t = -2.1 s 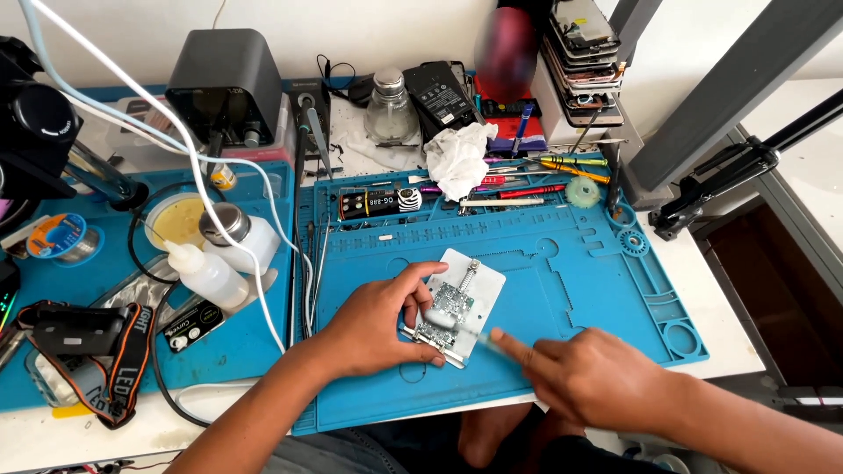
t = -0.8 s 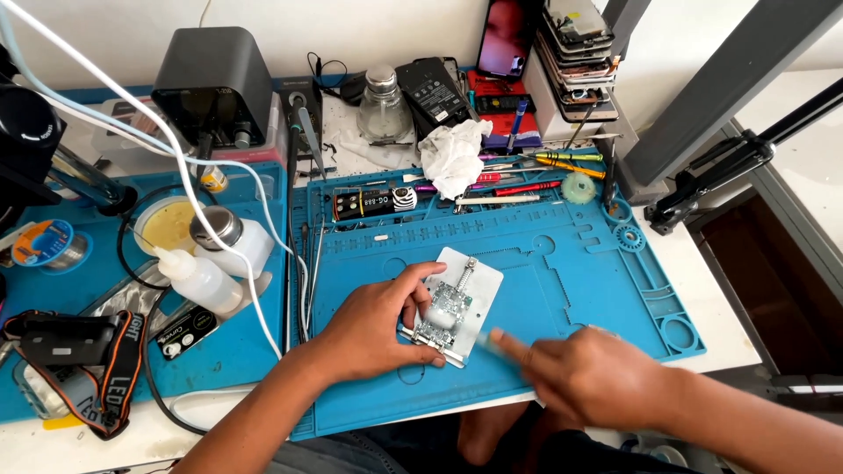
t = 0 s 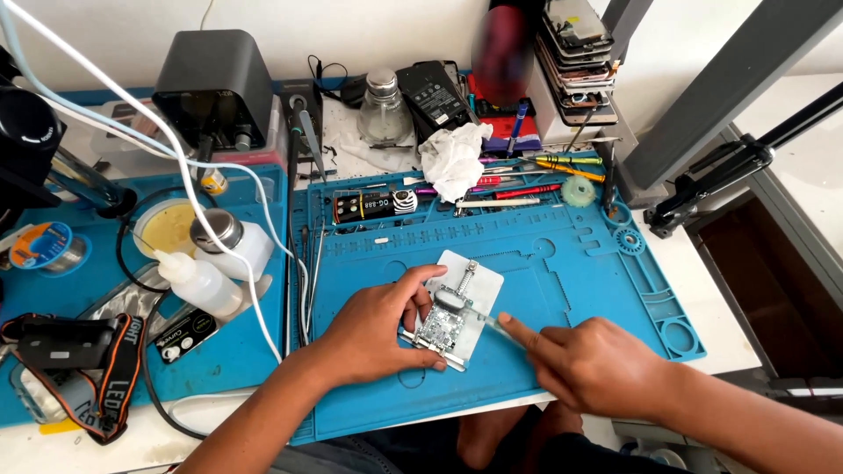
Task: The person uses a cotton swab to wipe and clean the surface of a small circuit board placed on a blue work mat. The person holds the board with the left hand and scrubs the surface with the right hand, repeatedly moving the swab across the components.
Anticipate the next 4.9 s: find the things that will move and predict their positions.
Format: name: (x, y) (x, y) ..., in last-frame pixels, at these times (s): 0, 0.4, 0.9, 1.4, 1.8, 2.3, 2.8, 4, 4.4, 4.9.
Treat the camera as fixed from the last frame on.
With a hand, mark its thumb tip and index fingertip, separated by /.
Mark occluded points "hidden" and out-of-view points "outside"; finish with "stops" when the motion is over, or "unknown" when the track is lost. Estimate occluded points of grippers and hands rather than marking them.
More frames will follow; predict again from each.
pale green toothbrush: (493, 323) (484, 340) (490, 326) (479, 354) (483, 339) (476, 362) (492, 320) (508, 305) (502, 316) (501, 296)
left hand: (445, 372)/(444, 270) (445, 372)/(445, 270) (445, 370)/(445, 269) (445, 371)/(445, 269) (445, 373)/(445, 270) (446, 372)/(445, 270) (447, 372)/(444, 268) (450, 365)/(441, 255) stops
right hand: (530, 378)/(497, 328) (529, 380)/(494, 332) (531, 373)/(496, 329) (528, 385)/(496, 337) (527, 384)/(492, 338) (526, 388)/(493, 341) (529, 370)/(498, 322) (549, 355)/(517, 313) (547, 351)/(514, 312) (541, 348)/(508, 307)

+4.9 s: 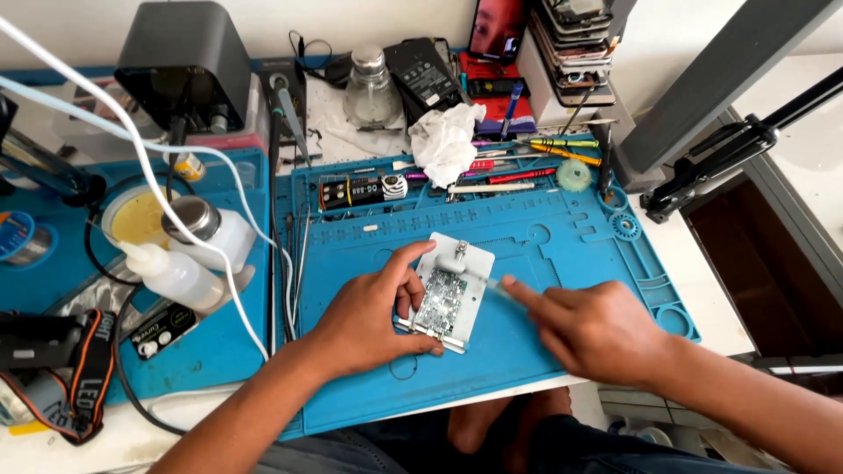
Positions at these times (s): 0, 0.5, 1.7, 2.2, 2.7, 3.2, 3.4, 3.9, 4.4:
pale green toothbrush: (495, 284) (475, 320) (504, 275) (503, 274) (506, 310) (514, 281) (489, 313) (477, 327) (490, 305)
right hand: (535, 338)/(502, 297) (524, 359)/(491, 316) (536, 330)/(506, 290) (545, 324)/(511, 286) (550, 343)/(519, 301) (550, 341)/(521, 294) (535, 353)/(505, 309) (531, 343)/(497, 309) (541, 333)/(506, 293)

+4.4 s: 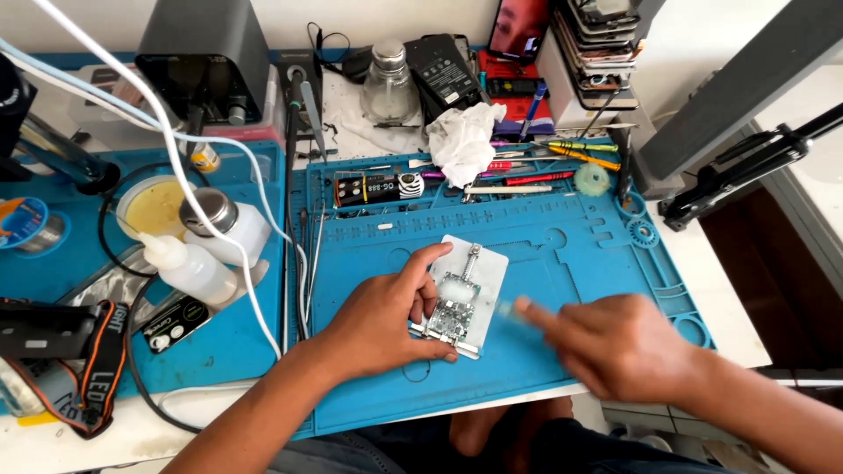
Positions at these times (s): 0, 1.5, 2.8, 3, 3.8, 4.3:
pale green toothbrush: (506, 309) (566, 239) (528, 273) (513, 281) (502, 275) (502, 276)
circuit board in metal holder: (458, 296) (464, 303) (476, 313) (476, 312) (475, 320) (476, 322)
left hand: (457, 364)/(451, 246) (493, 359)/(448, 264) (473, 361)/(480, 252) (474, 347)/(476, 248) (470, 350)/(483, 267) (466, 348)/(482, 259)
right hand: (556, 340)/(523, 298) (602, 271)/(587, 242) (561, 271)/(537, 258) (565, 271)/(523, 263) (554, 249)/(512, 252) (545, 244)/(503, 251)

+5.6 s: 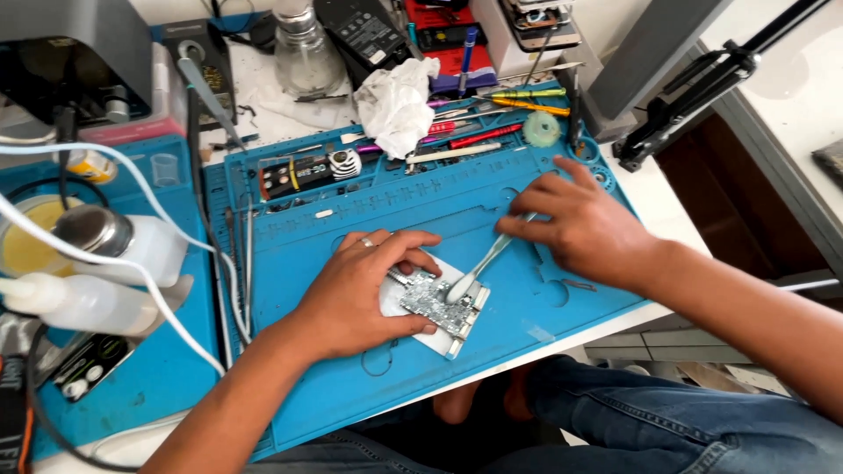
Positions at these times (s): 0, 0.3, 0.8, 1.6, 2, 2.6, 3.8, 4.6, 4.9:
pale green toothbrush: (497, 248) (498, 248) (499, 251) (488, 269) (484, 261) (466, 250) (461, 247) (472, 257) (482, 260)
left hand: (434, 333)/(442, 244) (432, 333)/(439, 246) (429, 331)/(439, 244) (424, 329)/(442, 246) (412, 325)/(442, 248) (433, 354)/(441, 243) (429, 339)/(439, 238) stops
right hand: (530, 221)/(494, 228) (520, 219)/(491, 230) (517, 226)/(496, 237) (512, 229)/(488, 238) (503, 229)/(479, 237) (491, 219)/(471, 226) (481, 220)/(465, 227) (498, 223)/(481, 228) (505, 227)/(491, 230)

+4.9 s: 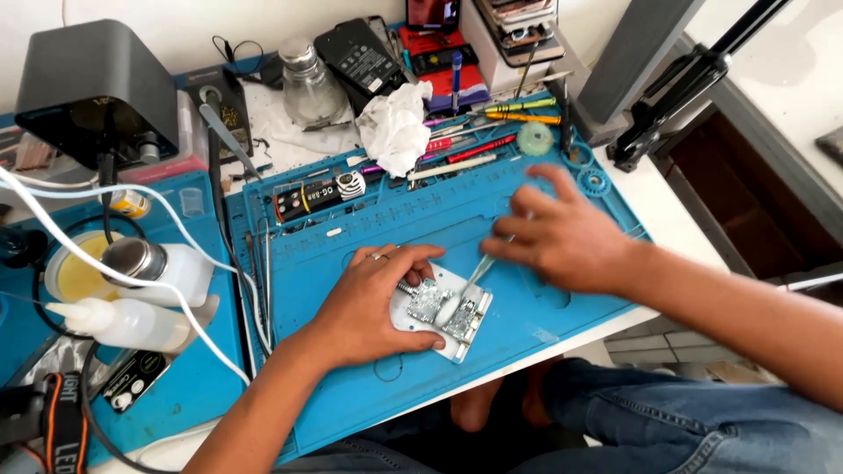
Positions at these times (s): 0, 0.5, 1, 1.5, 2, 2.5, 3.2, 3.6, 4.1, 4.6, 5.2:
pale green toothbrush: (483, 266) (499, 247) (484, 283) (499, 264) (498, 252) (472, 283) (460, 259) (473, 237) (454, 279) (477, 240) (472, 241)
left hand: (435, 342)/(442, 251) (436, 350)/(443, 260) (437, 347)/(444, 260) (439, 349)/(444, 261) (437, 346)/(444, 264) (438, 353)/(444, 259) (441, 356)/(441, 247) (441, 365)/(448, 251) (442, 357)/(439, 249) stops
right hand: (503, 233)/(490, 238) (511, 230)/(496, 237) (505, 242)/(492, 249) (513, 237)/(494, 242) (510, 236)/(495, 242) (495, 239)/(482, 245) (495, 235)/(465, 239) (512, 217)/(474, 223) (482, 241)/(470, 246) (493, 218)/(483, 227) (482, 224)/(475, 228)

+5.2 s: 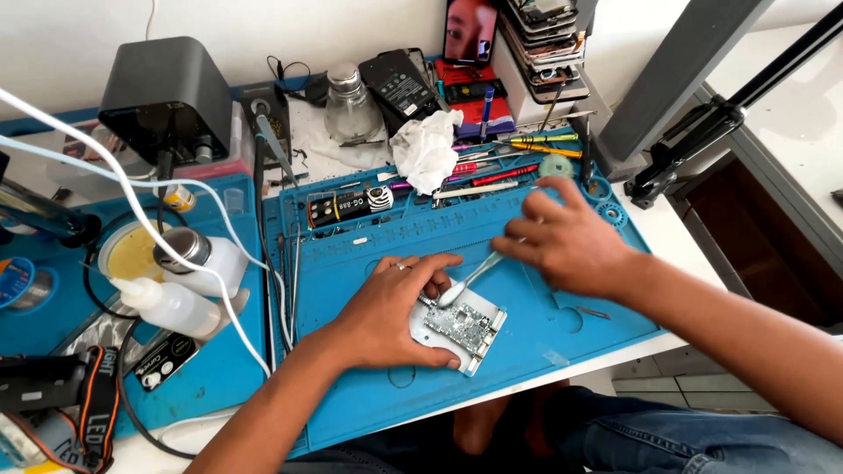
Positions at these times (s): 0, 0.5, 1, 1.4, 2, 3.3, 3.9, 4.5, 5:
pale green toothbrush: (491, 261) (482, 274) (487, 284) (491, 262) (490, 265) (490, 272) (481, 290) (487, 279) (498, 258)
right hand: (502, 246)/(494, 249) (516, 257)/(487, 258) (529, 248)/(491, 255) (527, 246)/(493, 247) (517, 248)/(498, 256) (512, 252)/(496, 259) (509, 266)/(497, 262) (508, 257)/(499, 259) (510, 253)/(505, 254)

